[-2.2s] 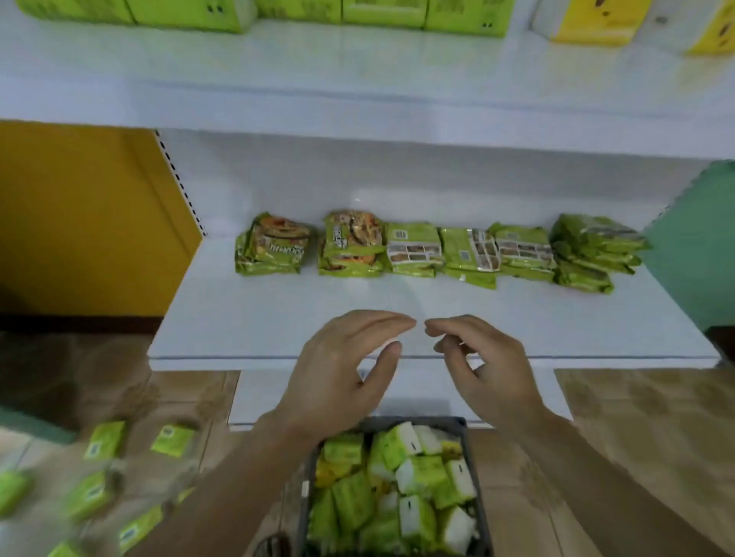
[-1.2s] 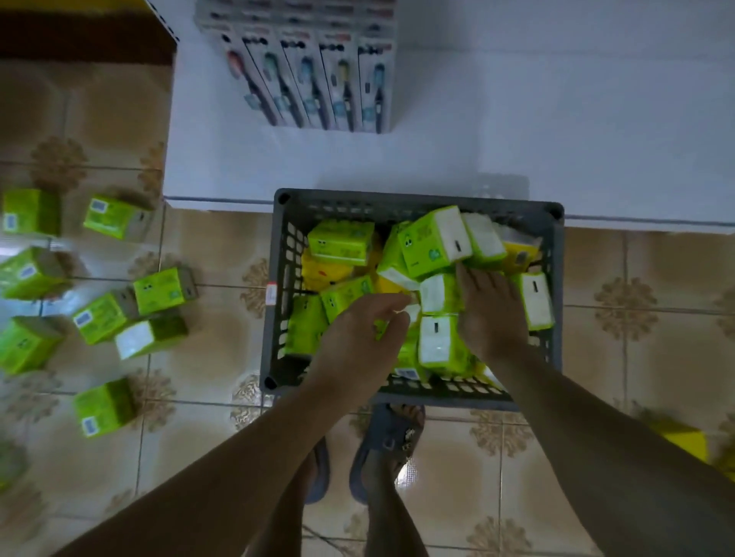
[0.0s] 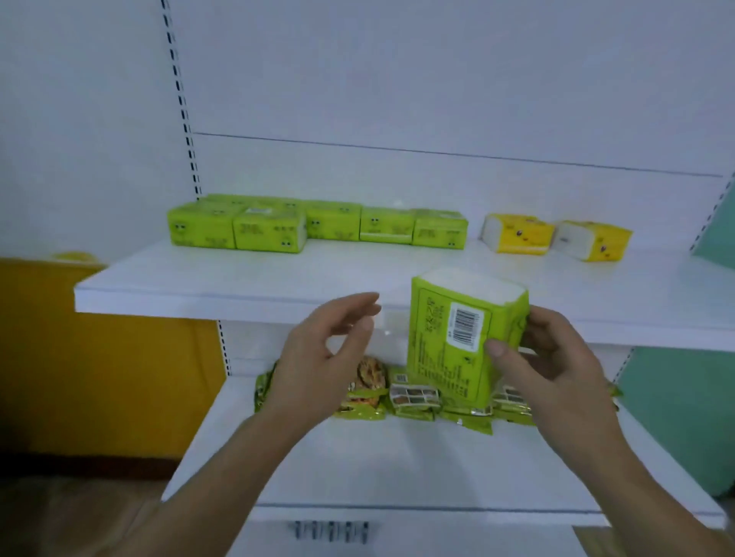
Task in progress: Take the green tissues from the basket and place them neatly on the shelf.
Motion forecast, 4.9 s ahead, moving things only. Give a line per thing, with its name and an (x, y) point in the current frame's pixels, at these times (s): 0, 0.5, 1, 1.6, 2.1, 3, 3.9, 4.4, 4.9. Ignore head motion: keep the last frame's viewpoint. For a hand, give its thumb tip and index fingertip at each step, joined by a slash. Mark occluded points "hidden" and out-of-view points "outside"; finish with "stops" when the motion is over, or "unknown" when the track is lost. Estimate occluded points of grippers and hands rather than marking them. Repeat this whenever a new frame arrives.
green tissue pack: (465, 341) (349, 214) (320, 234) (332, 233) stops
green tissue pack: outside outside outside outside outside outside outside (499, 330) (412, 218)
left hand: (368, 319)/(378, 298) (291, 219)/(298, 207) (286, 231)/(294, 217) (305, 233)/(315, 220) (373, 501)/(382, 487) outside (402, 513)/(413, 501) (401, 287)/(411, 267) (344, 217)/(350, 203)
right hand: (498, 352)/(500, 312) (345, 234)/(359, 200) (316, 240)/(314, 220) (334, 254)/(332, 235) (422, 511)/(413, 496) outside outside/(471, 523) (522, 369)/(522, 282) (402, 227)/(403, 169)

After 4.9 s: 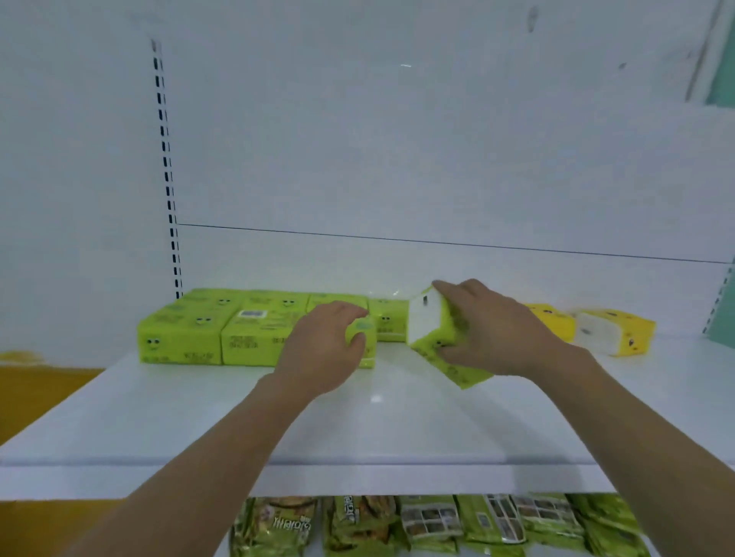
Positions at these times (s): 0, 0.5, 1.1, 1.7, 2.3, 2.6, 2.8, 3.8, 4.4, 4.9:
green tissue pack: (448, 335) (406, 339) stops
green tissue pack: outside outside outside outside outside outside outside outside (524, 372) (470, 347)
left hand: (363, 334)/(366, 311) (356, 344)/(364, 319) (391, 354)/(389, 331) outside outside outside outside outside (456, 369)/(449, 338) (439, 367)/(435, 334)
right hand: (437, 347)/(432, 276) (398, 356)/(388, 305) (418, 371)/(407, 328) outside outside outside outside outside (540, 407)/(527, 343) (485, 367)/(466, 323)

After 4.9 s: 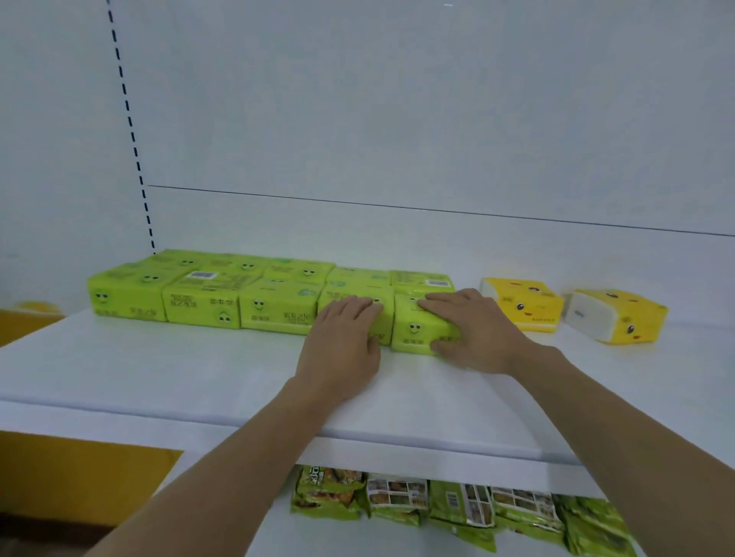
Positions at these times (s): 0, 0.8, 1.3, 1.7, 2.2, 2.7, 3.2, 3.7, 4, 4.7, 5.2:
green tissue pack: outside outside outside outside outside outside outside outside outside (71, 330) (82, 321)
left hand: (372, 339)/(379, 305) (380, 341)/(392, 306) outside outside outside outside outside outside outside (44, 260)/(78, 274) (59, 257)/(105, 279)
right hand: (428, 343)/(417, 295) (426, 405)/(405, 361) outside outside outside outside outside outside outside (39, 340)/(64, 280) (54, 327)/(64, 278)

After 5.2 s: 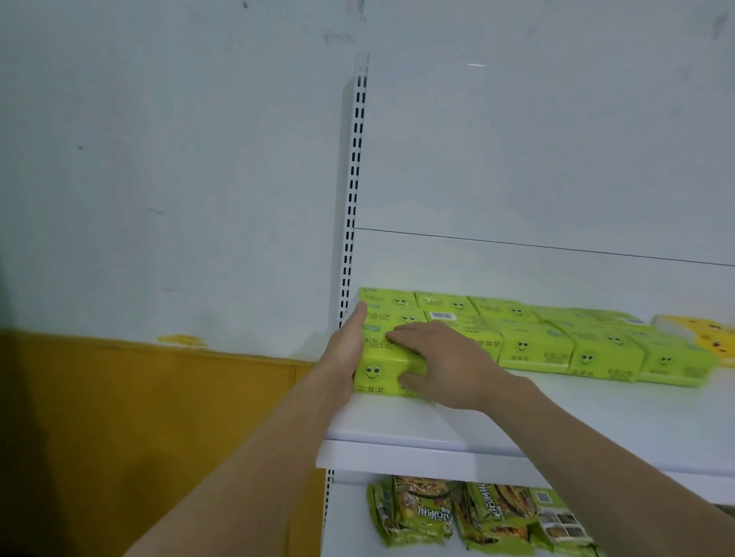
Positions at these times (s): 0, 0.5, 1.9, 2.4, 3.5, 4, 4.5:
left hand: (366, 303)/(391, 322) (350, 298)/(348, 304) (505, 447)/(501, 401) outside outside outside outside
right hand: (397, 371)/(382, 324) (429, 384)/(422, 335) outside/(546, 518) outside outside outside outside

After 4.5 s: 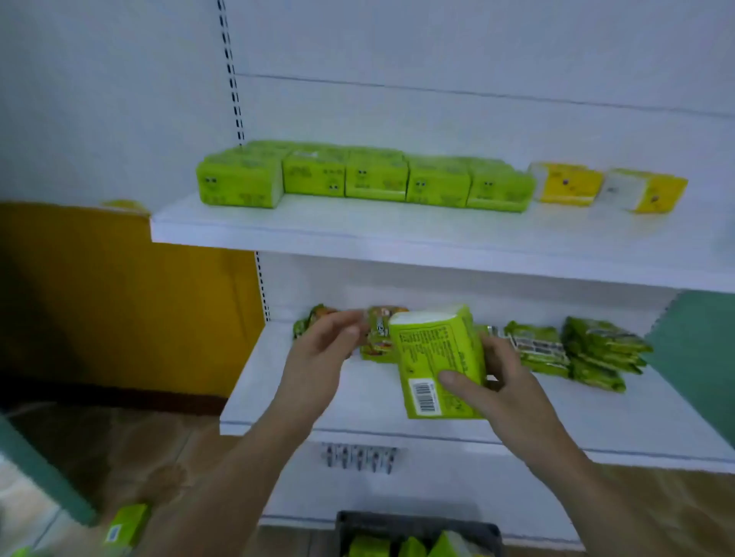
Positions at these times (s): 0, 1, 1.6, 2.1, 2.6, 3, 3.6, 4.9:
green tissue pack: (439, 363) (292, 185) (312, 184) stops
green tissue pack: outside outside outside outside outside outside outside (507, 292)
left hand: (354, 330)/(364, 315) (241, 168)/(253, 170) (262, 165)/(277, 161) (422, 354)/(437, 346) (433, 530)/(441, 528) outside outside (409, 305)/(426, 292)
right hand: (443, 377)/(456, 341) (284, 201)/(294, 174) (305, 195)/(308, 170) (458, 362)/(451, 344) outside outside outside (493, 336)/(506, 253)

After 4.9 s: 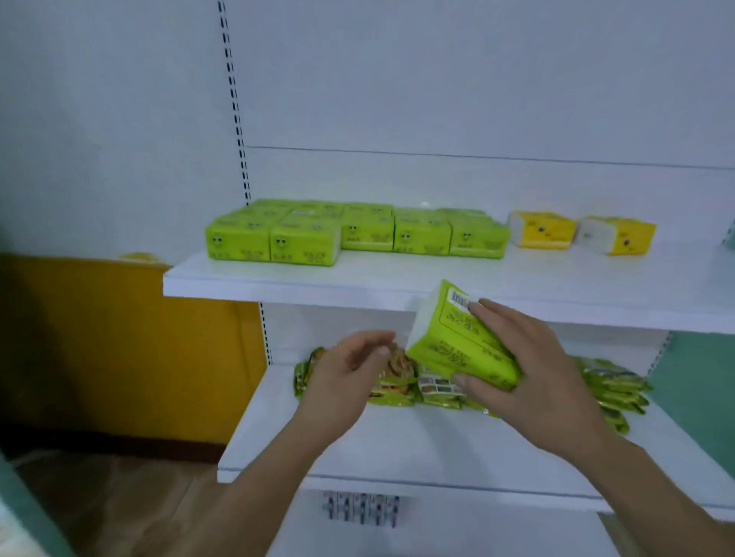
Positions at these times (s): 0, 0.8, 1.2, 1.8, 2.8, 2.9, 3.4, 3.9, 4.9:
green tissue pack: (462, 339) (362, 246) stops
left hand: (385, 350)/(399, 339) (311, 244)/(315, 221) (312, 242)/(318, 231) (368, 302)/(381, 287) outside outside outside outside outside
right hand: (456, 378)/(466, 303) (355, 264)/(357, 224) (357, 256)/(352, 216) (396, 293)/(387, 277) outside outside outside outside outside

